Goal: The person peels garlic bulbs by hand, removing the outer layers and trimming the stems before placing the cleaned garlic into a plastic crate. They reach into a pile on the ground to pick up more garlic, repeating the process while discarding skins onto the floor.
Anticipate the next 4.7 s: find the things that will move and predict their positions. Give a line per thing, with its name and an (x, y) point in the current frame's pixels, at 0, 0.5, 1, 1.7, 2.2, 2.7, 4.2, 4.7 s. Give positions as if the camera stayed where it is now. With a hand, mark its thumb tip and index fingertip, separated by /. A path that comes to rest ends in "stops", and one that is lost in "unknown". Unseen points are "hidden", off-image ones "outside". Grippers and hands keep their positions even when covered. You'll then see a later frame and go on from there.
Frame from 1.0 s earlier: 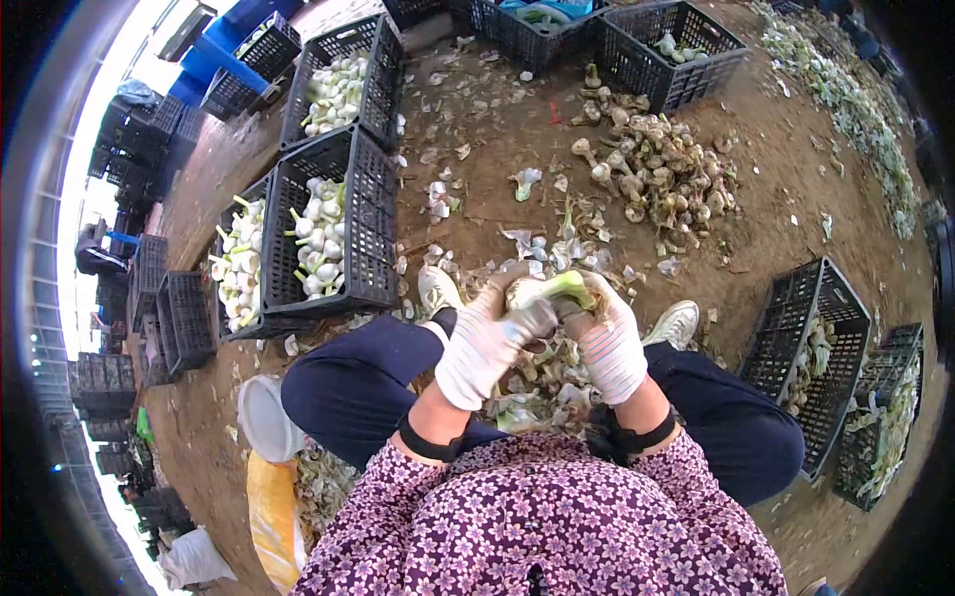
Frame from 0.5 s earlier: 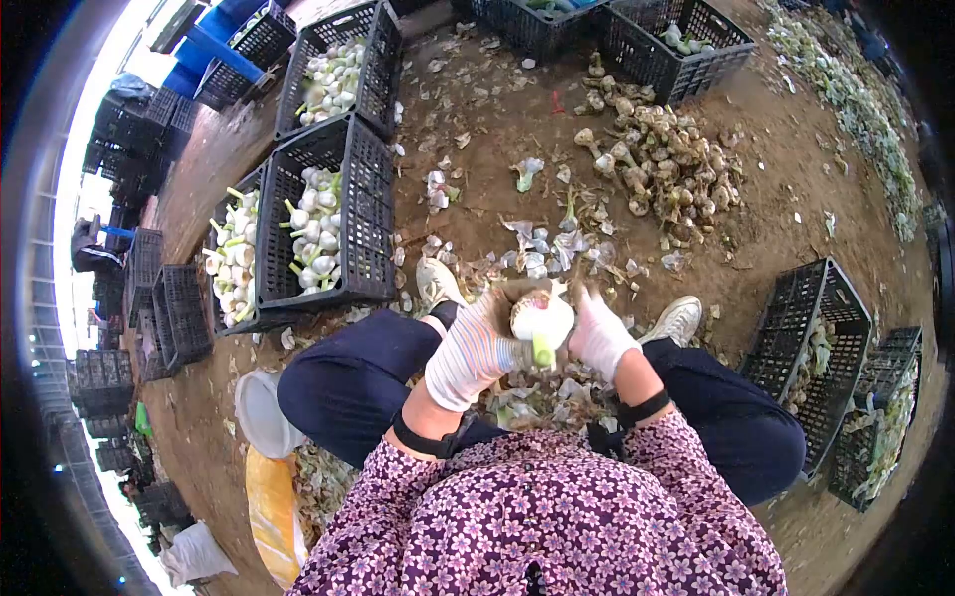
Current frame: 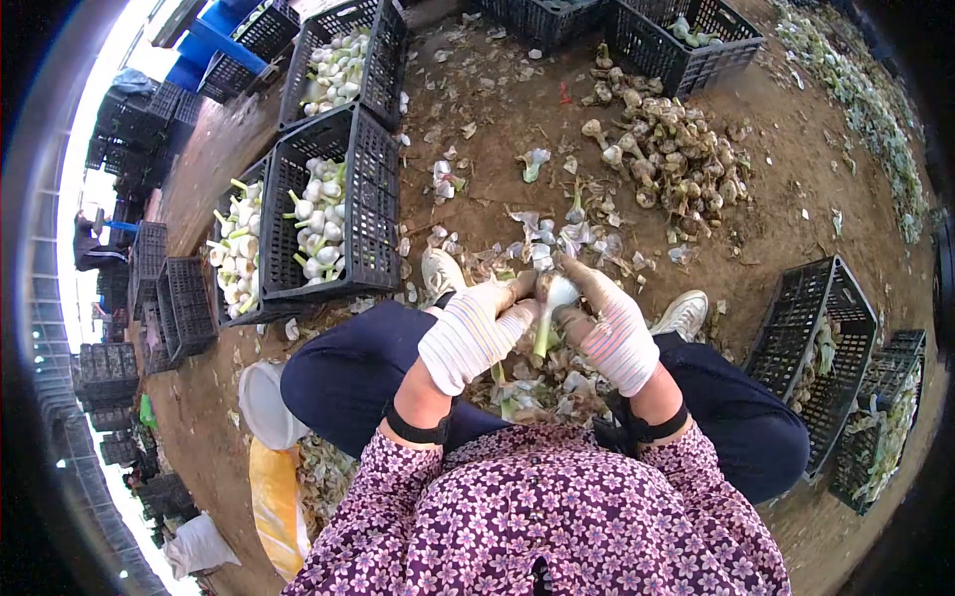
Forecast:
garlic bulb with green stem: (557, 295) (555, 302) (543, 293) (376, 191) hidden hidden hidden hidden
brown-skinned garlic bulb: (646, 197) (646, 197) (646, 197) (646, 197) (639, 166) (633, 178) (544, 309) (527, 298)
left hand: (539, 311)/(542, 284) (524, 289)/(525, 282) (439, 238)/(453, 243) (459, 262)/(477, 262) (528, 260)/(531, 257) (529, 290)/(528, 295) (565, 337)/(536, 274) (522, 299)/(527, 278)
right hand: (567, 314)/(563, 259) (563, 321)/(560, 276) (559, 315)/(542, 280) (440, 219)/(438, 181) (644, 175)/(644, 175) (637, 197)/(632, 182) (572, 314)/(550, 298) (557, 311)/(551, 287)

